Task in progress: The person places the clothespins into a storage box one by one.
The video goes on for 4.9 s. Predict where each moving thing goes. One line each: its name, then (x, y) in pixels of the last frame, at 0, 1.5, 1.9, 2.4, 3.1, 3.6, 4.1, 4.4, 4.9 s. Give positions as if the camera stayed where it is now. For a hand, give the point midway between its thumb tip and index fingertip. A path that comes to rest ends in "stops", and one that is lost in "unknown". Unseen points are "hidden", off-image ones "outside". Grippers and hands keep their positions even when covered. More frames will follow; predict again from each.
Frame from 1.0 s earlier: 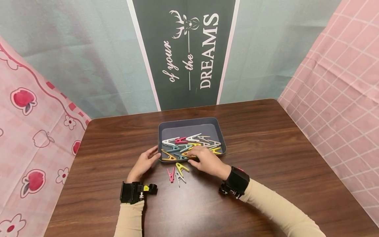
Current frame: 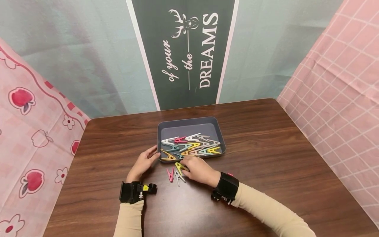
yellow clothespin: (179, 168) (180, 170) (181, 168) (183, 165) (186, 160) (190, 155) (193, 151) (196, 149) (202, 144)
right hand: (184, 169) (188, 173) (188, 171) (189, 170) (193, 163) (196, 157) (199, 153) (201, 151) (206, 146)

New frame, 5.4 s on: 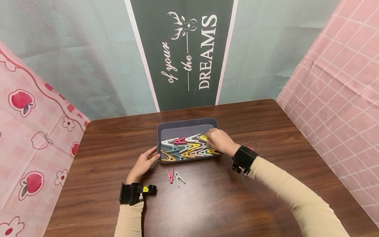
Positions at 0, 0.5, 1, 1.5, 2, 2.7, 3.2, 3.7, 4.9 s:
right hand: (210, 140) (212, 136) (211, 133) (210, 133) (209, 133) (209, 133) (205, 137) (199, 144) (186, 172)

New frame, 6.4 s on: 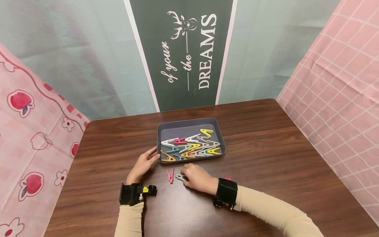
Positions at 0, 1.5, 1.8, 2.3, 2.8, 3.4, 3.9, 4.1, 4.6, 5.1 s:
light grey clothespin: (180, 177) (179, 167) (179, 159) (181, 151) (184, 144) (185, 138) (186, 134) stops
right hand: (185, 180) (186, 169) (187, 162) (188, 153) (190, 147) (191, 140) (191, 135) (191, 134) (193, 132) (194, 131)

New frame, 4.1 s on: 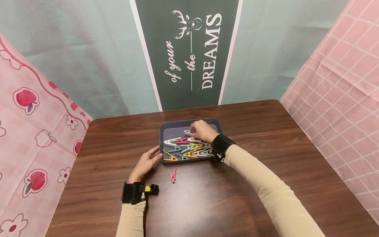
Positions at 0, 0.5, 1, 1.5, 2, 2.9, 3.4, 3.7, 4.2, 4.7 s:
right hand: (193, 133) (196, 132) (196, 131) (197, 133) (197, 133) (184, 141) (179, 148) (175, 154) (170, 167) (172, 181)

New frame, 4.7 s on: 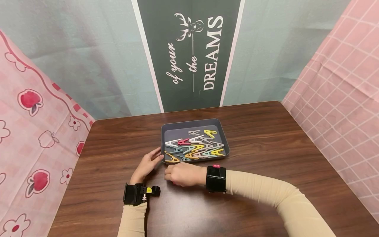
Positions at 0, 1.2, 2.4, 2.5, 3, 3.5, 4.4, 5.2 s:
pink clothespin: hidden (175, 180) (172, 176) (172, 175) (173, 168) (175, 161) (176, 147) (178, 135)
right hand: (173, 182) (181, 180) (177, 178) (177, 177) (178, 170) (179, 162) (180, 149) (182, 137)

